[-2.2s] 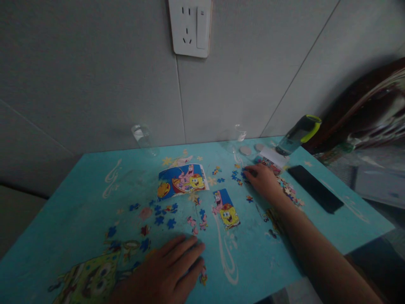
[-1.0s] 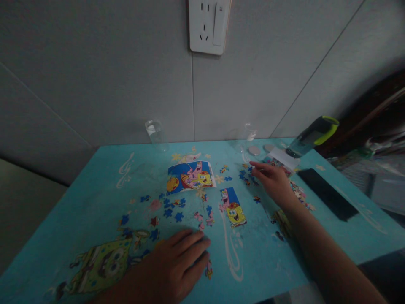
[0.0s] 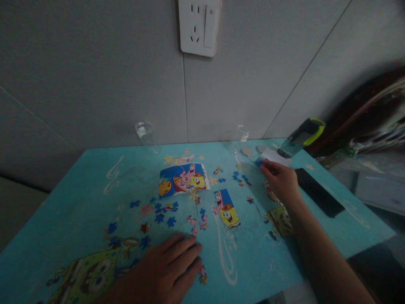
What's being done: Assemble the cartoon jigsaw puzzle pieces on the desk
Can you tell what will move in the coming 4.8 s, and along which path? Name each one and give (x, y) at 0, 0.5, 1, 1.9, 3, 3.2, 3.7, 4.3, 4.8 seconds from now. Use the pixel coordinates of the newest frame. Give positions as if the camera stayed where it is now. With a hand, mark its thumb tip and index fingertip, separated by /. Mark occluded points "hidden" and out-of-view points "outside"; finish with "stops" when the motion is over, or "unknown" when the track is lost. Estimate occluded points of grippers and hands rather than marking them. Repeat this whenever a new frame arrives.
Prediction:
blue jigsaw piece: (259, 163) (248, 171) hidden hidden hidden hidden hidden hidden hidden
blue jigsaw piece: hidden hidden hidden (230, 175) (216, 196) (213, 200) stops
left hand: (196, 276)/(202, 266) (194, 274)/(202, 266) (193, 274)/(202, 261) (195, 275)/(206, 265) (191, 267)/(204, 256) (189, 249)/(204, 233) (213, 219)/(218, 207) stops
right hand: (260, 167)/(260, 162) (251, 173)/(246, 168) (253, 173)/(248, 170) (234, 180)/(230, 177) (221, 199)/(218, 199) (221, 201)/(215, 201) (230, 194)/(224, 193) (224, 204)/(218, 202) (223, 204)/(218, 202)

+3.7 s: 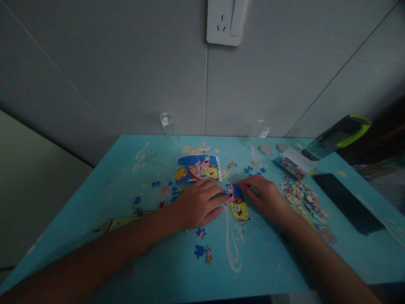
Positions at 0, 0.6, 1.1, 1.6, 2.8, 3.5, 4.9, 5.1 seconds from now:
blue jigsaw piece: (226, 193) (224, 193) (224, 192) (218, 185) hidden hidden hidden hidden
blue jigsaw piece: hidden hidden hidden hidden (210, 186) (219, 184) (224, 177) (225, 175)
left hand: (223, 209)/(229, 199) (220, 208)/(227, 200) (221, 209)/(230, 199) (217, 201)/(223, 191) (175, 206)/(179, 206) (144, 177)/(149, 178) (154, 181)/(158, 180) (157, 183)/(160, 183)
right hand: (243, 188)/(236, 187) (235, 197)/(230, 194) (235, 197)/(230, 194) (236, 197)/(230, 194) (212, 190)/(209, 188) (222, 186)/(222, 186) (237, 186)/(225, 179) (240, 184)/(227, 176)

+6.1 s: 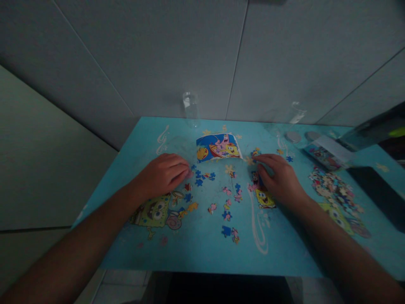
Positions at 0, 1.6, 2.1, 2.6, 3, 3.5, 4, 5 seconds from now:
left hand: (187, 173)/(189, 174) (201, 194)/(197, 196) unknown
right hand: (260, 167)/(251, 159) (259, 167)/(250, 163) (182, 236)/(185, 235) (221, 261)/(216, 256) (271, 166)/(262, 161) (263, 180)/(253, 175) (272, 173)/(262, 168) (302, 166)/(296, 166)

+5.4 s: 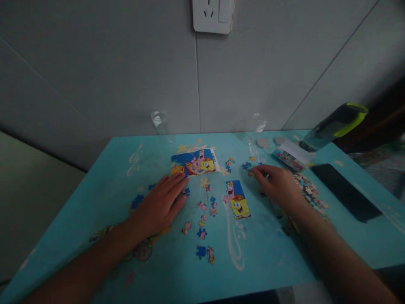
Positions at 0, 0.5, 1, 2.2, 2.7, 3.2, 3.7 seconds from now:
left hand: (185, 199)/(190, 180) (180, 193)/(187, 178) (138, 168)/(147, 159) (138, 198)/(126, 200) (145, 189)/(135, 196) (178, 216)/(183, 207) (183, 229)/(186, 223)
right hand: (255, 171)/(252, 173) (252, 172)/(251, 171) (252, 175)/(252, 173) (250, 176)/(250, 174) (250, 176)/(250, 173) (249, 175)/(249, 173) (247, 175)/(246, 174)

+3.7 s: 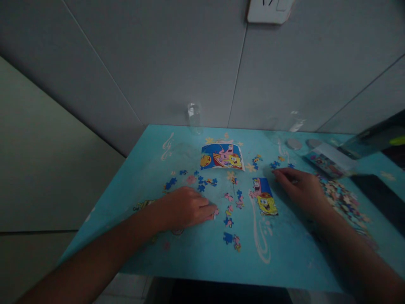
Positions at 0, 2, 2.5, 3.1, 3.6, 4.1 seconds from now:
right hand: (276, 174)/(274, 173) (274, 175)/(271, 175) (274, 175)/(269, 176) (274, 174)/(268, 178) (274, 176)/(268, 179) (260, 203)/(254, 202)

